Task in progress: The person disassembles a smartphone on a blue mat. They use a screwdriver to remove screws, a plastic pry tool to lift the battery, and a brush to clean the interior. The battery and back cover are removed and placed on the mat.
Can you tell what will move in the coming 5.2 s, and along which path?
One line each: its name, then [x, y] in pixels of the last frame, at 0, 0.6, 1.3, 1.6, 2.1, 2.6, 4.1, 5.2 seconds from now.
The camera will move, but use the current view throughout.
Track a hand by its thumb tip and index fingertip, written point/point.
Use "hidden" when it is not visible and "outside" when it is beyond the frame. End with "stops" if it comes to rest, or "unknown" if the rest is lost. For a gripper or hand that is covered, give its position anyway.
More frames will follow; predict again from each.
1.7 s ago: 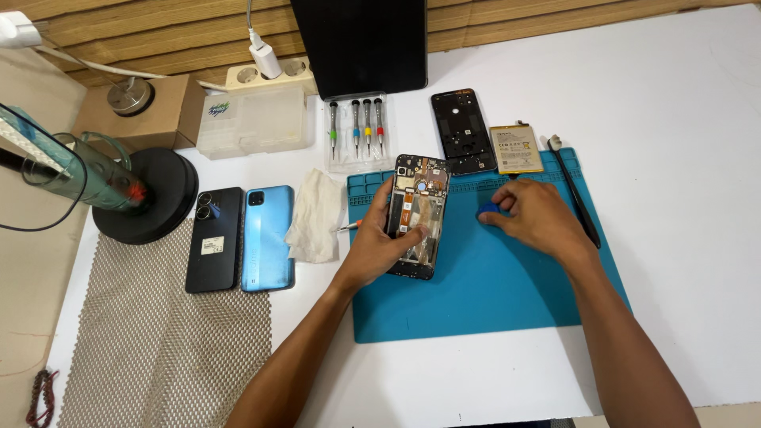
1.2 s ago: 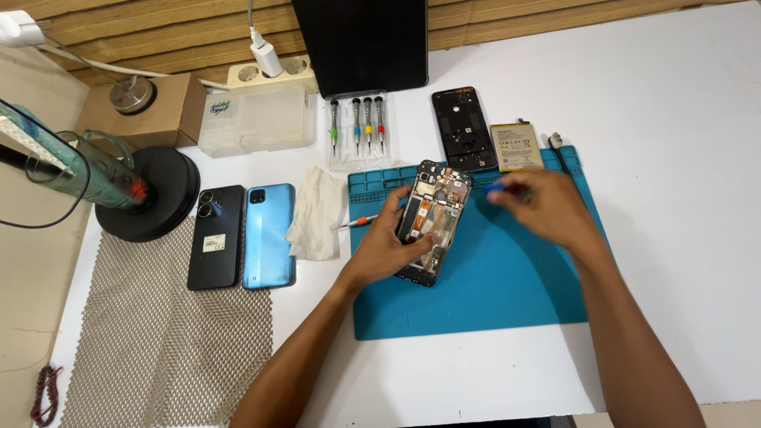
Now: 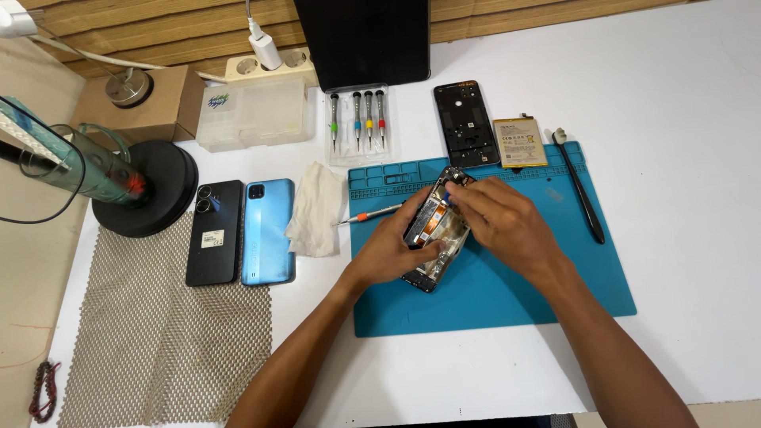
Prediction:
blue plastic pry pick: [449, 197] [455, 195] [524, 182] [521, 189] stops
phone midframe with circuit board: [439, 228] [440, 230] [443, 230] [445, 230] [445, 228] [439, 220] [418, 197] [415, 197]
left hand: [442, 250]/[433, 185] [444, 252]/[435, 187] [440, 251]/[432, 187] [440, 250]/[433, 187] [443, 248]/[435, 185] [433, 234]/[428, 179] [400, 204]/[392, 163] [406, 210]/[386, 169]
right hand: [455, 205]/[448, 185] [461, 198]/[455, 181] [529, 181]/[530, 173] [524, 191]/[533, 185] [497, 175]/[497, 162] [438, 208]/[442, 194] [426, 234]/[420, 218] [424, 241]/[424, 220]

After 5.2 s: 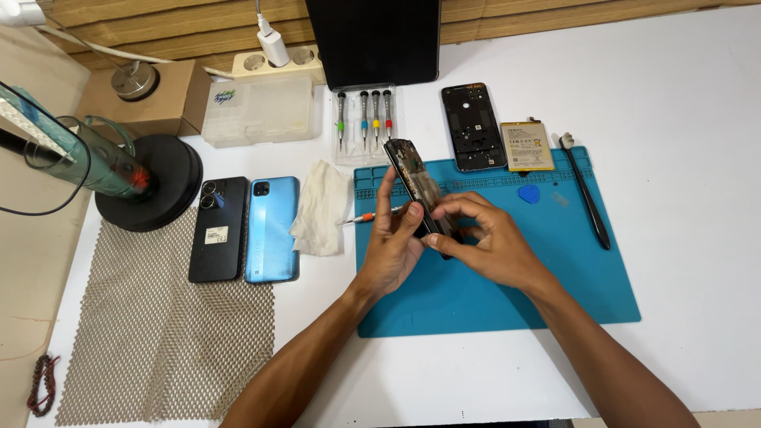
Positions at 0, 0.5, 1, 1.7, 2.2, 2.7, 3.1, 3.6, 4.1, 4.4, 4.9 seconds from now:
phone midframe with circuit board: [422, 196] [453, 215] [459, 222] [459, 218] [469, 213] [486, 199] [496, 202] [501, 206] [506, 207] [515, 213] [533, 189]
phone display panel with orange flex cable: hidden hidden hidden [448, 215] [443, 203] [403, 195] [382, 198] [365, 190] [364, 188] [344, 183] [364, 190]
left hand: [412, 209]/[393, 167] [445, 231]/[438, 179] [446, 238]/[444, 189] [449, 240]/[445, 188] [444, 240]/[428, 175] [415, 236]/[399, 164] [396, 233]/[379, 168] [379, 222]/[356, 156] [374, 217]/[353, 153] [352, 208]/[337, 146] [354, 204]/[373, 154]
right hand: [430, 240]/[430, 220] [442, 219]/[466, 157] [446, 216]/[464, 152] [449, 218]/[466, 149] [466, 225]/[484, 157] [493, 226]/[525, 163] [512, 236]/[522, 154] [527, 243]/[516, 176] [534, 242]/[518, 186] [541, 241]/[529, 193] [558, 192]/[556, 156]

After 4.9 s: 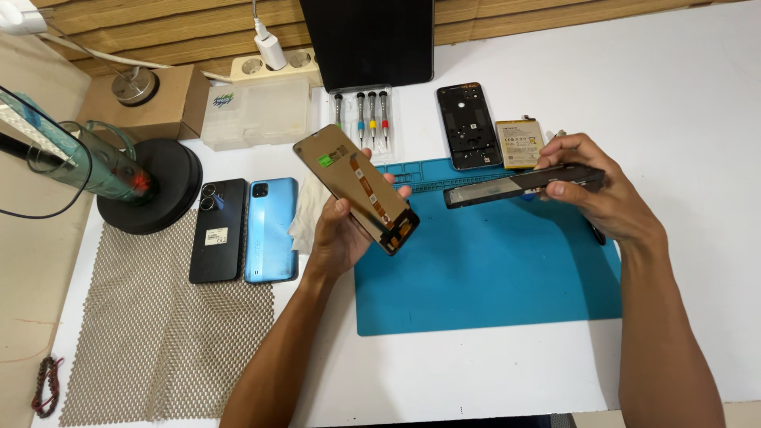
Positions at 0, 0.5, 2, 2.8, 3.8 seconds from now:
phone midframe with circuit board: [523, 187] [530, 174] [498, 226] [514, 127] [518, 114]
phone display panel with orange flex cable: [357, 189] [391, 191] [435, 215] [435, 212] [405, 205]
left hand: [347, 203]/[366, 155] [365, 193]/[407, 177] [409, 209]/[442, 203] [414, 210]/[441, 198] [386, 200]/[411, 189]
right hand: [547, 189]/[545, 154] [537, 157]/[577, 109] [474, 237]/[524, 187] [492, 133]/[529, 102] [473, 153]/[491, 131]

